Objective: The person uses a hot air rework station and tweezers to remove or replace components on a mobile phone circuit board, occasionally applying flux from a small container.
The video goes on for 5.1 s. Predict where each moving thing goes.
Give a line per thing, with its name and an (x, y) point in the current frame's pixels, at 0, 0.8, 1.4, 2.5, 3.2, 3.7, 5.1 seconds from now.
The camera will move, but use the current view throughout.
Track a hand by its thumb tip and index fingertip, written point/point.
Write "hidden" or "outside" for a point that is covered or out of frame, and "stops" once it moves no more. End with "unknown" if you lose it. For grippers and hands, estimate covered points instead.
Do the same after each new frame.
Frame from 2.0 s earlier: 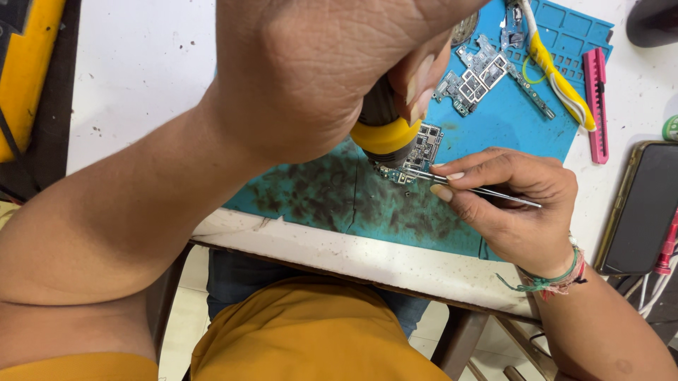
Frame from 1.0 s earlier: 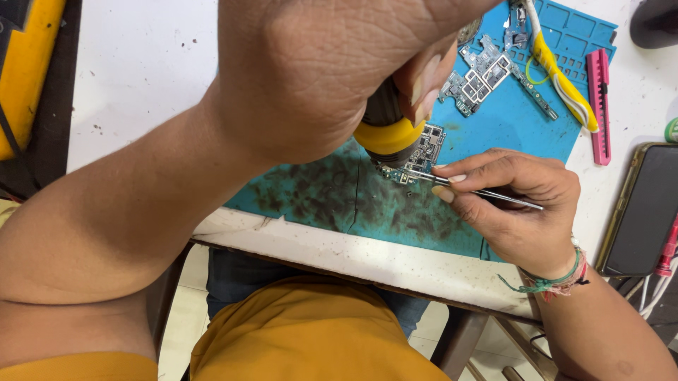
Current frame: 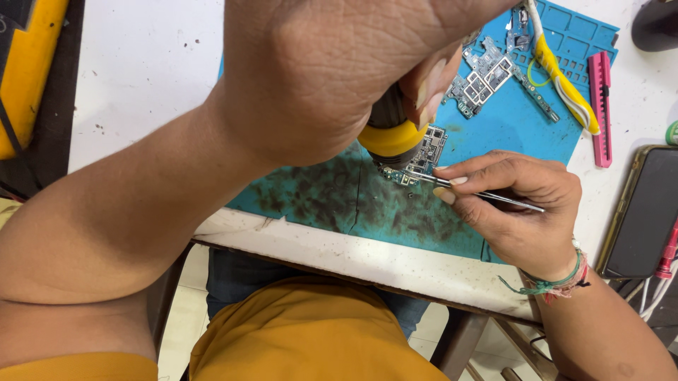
black and yellow hot air gun: (392, 128) (389, 126) (376, 115) (391, 120) (398, 119) stops
curved metal tweezers: (477, 192) (484, 189) (460, 140) (492, 181) (469, 192) (468, 191) (466, 187)
small phone circuit board with white connector: (422, 155) (422, 155) (409, 145) (392, 159) stops
left hand: (406, 43)/outside (401, 40)/outside (422, 36)/outside (451, 47)/(530, 0) (474, 38)/outside (493, 30)/outside outside
right hand: (454, 198)/(459, 188) (459, 191)/(470, 178) (433, 157)/(441, 131) (468, 176)/(478, 155) (446, 189)/(452, 176) (444, 186)/(452, 175) (445, 182)/(448, 171)

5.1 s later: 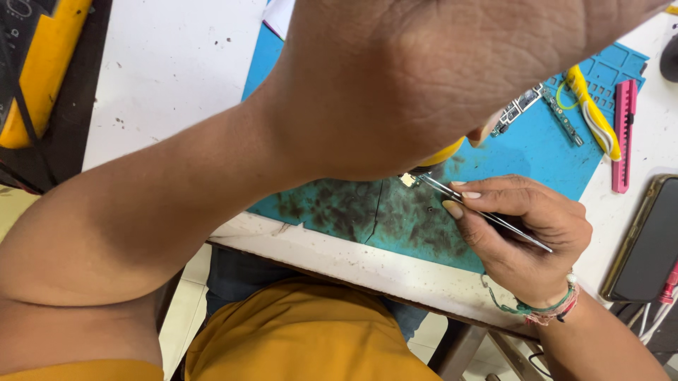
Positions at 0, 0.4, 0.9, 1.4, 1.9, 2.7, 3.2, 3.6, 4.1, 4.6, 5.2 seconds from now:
black and yellow hot air gun: (443, 153) (443, 153) (452, 140) (447, 139) (449, 141) (449, 144) (449, 147) (451, 149) (457, 152) (452, 152) outside
left hand: (596, 37)/outside (551, 11)/outside outside/(525, 59) outside/(520, 59) outside/(513, 62) outside/(528, 63) (581, 21)/(638, 3) (570, 23)/outside (574, 9)/(550, 56) (556, 22)/(556, 50) (558, 18)/(544, 55)

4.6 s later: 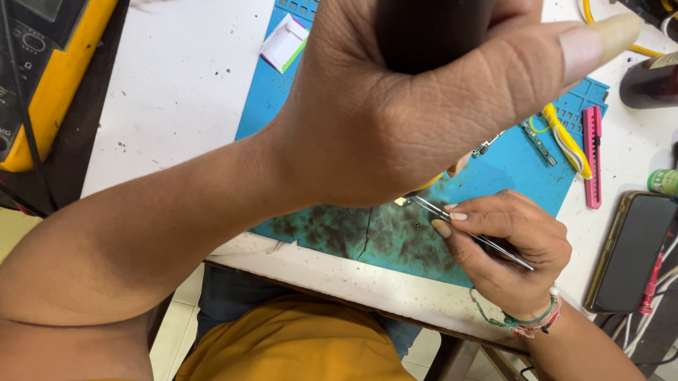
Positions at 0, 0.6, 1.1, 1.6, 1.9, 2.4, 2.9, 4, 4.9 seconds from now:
black and yellow hot air gun: (430, 182) (434, 36) (433, 36) (427, 181) (432, 184) (471, 163) (471, 156) (477, 167) hidden
curved metal tweezers: (474, 233) (473, 231) (472, 232) (502, 222) (532, 206) (533, 210) (535, 210) (530, 205) (530, 206)
left hand: (510, 76)/(514, 97) (512, 73)/(503, 101) (512, 78)/(534, 81) (528, 69)/(576, 40) (528, 60)/(565, 47) (501, 20)/(472, 100) outside/(412, 88) outside/(430, 104) outside
right hand: (449, 225)/(458, 218) (448, 225)/(456, 216) (447, 224)/(456, 216) (473, 212)/(487, 210) (504, 194)/(519, 191) (502, 200)/(518, 193) (505, 202)/(520, 193) (501, 198)/(517, 190) (504, 194)/(521, 189)

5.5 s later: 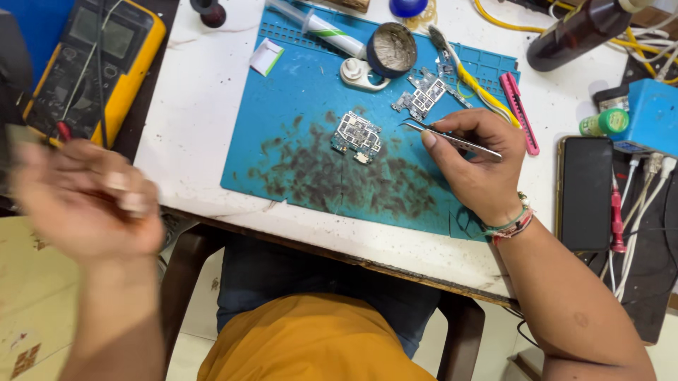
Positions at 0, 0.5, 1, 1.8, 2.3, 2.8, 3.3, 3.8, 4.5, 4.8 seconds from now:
curved metal tweezers: (452, 139) (463, 130) (483, 118) (460, 101) (471, 137) (474, 136) (464, 137) (467, 139) (452, 149) (433, 154)
round dark blue flux container: (392, 50) (392, 50) (390, 57) (416, 72) (403, 101) (412, 106) (411, 111) (410, 113) (389, 65) (389, 70)
left hand: (47, 156)/(99, 157) (389, 81)/(372, 21) (389, 81)/(377, 24) (398, 101)/(397, 7) (401, 113)/(382, 46) (398, 116)/(398, 52) (403, 121)/(401, 52) (402, 121)/(400, 52) (383, 66)/(382, 17) (382, 51)/(381, 36)
right hand: (430, 138)/(441, 129) (442, 124)/(452, 114) (468, 116)/(476, 97) (448, 115)/(452, 102) (454, 128)/(461, 112) (453, 124)/(464, 116) (442, 127)/(453, 117) (444, 130)/(456, 123) (430, 149)/(441, 135) (413, 159)/(419, 142)

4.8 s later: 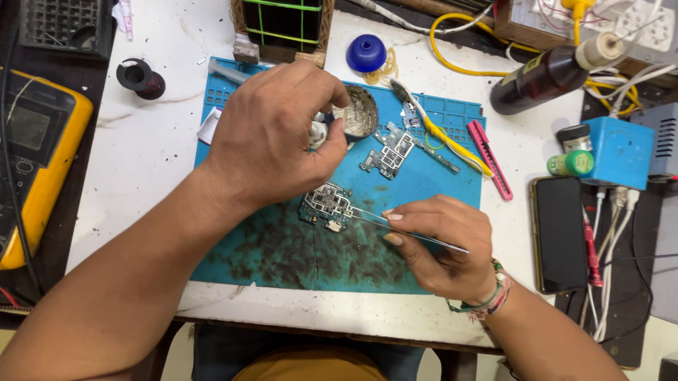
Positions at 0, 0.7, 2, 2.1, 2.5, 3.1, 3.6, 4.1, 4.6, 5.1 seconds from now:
curved metal tweezers: (410, 230) (402, 236) (397, 240) (398, 239) (396, 241) (396, 242) (397, 242) (404, 238) (423, 231) (428, 219)
small phone circuit board with white connector: (326, 205) (334, 208) (331, 215) (332, 215) (336, 220) stops
left hand: (340, 123)/(336, 108) (304, 221)/(318, 185) (314, 243)/(315, 194) (315, 245)/(316, 197) (317, 245)/(313, 204) (317, 246)/(314, 207) (317, 246)/(313, 209) (315, 247)/(314, 209) (321, 248)/(316, 203) (323, 251)/(322, 202)
right hand: (389, 232)/(394, 219) (384, 241)/(387, 229) (376, 238)/(378, 231) (375, 238)/(378, 230) (374, 239)/(377, 232) (374, 241)/(377, 232) (375, 241)/(378, 232) (386, 239)/(390, 228) (401, 227)/(408, 218) (406, 219)/(411, 206)

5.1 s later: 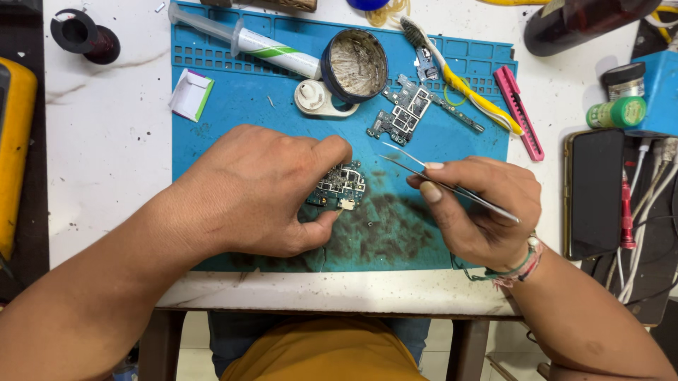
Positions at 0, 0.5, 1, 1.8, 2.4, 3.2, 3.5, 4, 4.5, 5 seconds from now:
curved metal tweezers: (451, 185) (441, 188) (426, 190) (421, 213) stops
left hand: (329, 222)/(327, 166) (330, 218)/(325, 166) (334, 219)/(326, 171) (331, 219)/(320, 178) stops
right hand: (424, 185)/(431, 169) (427, 189)/(431, 167) (410, 190)/(413, 170) (403, 218)/(403, 206) stops

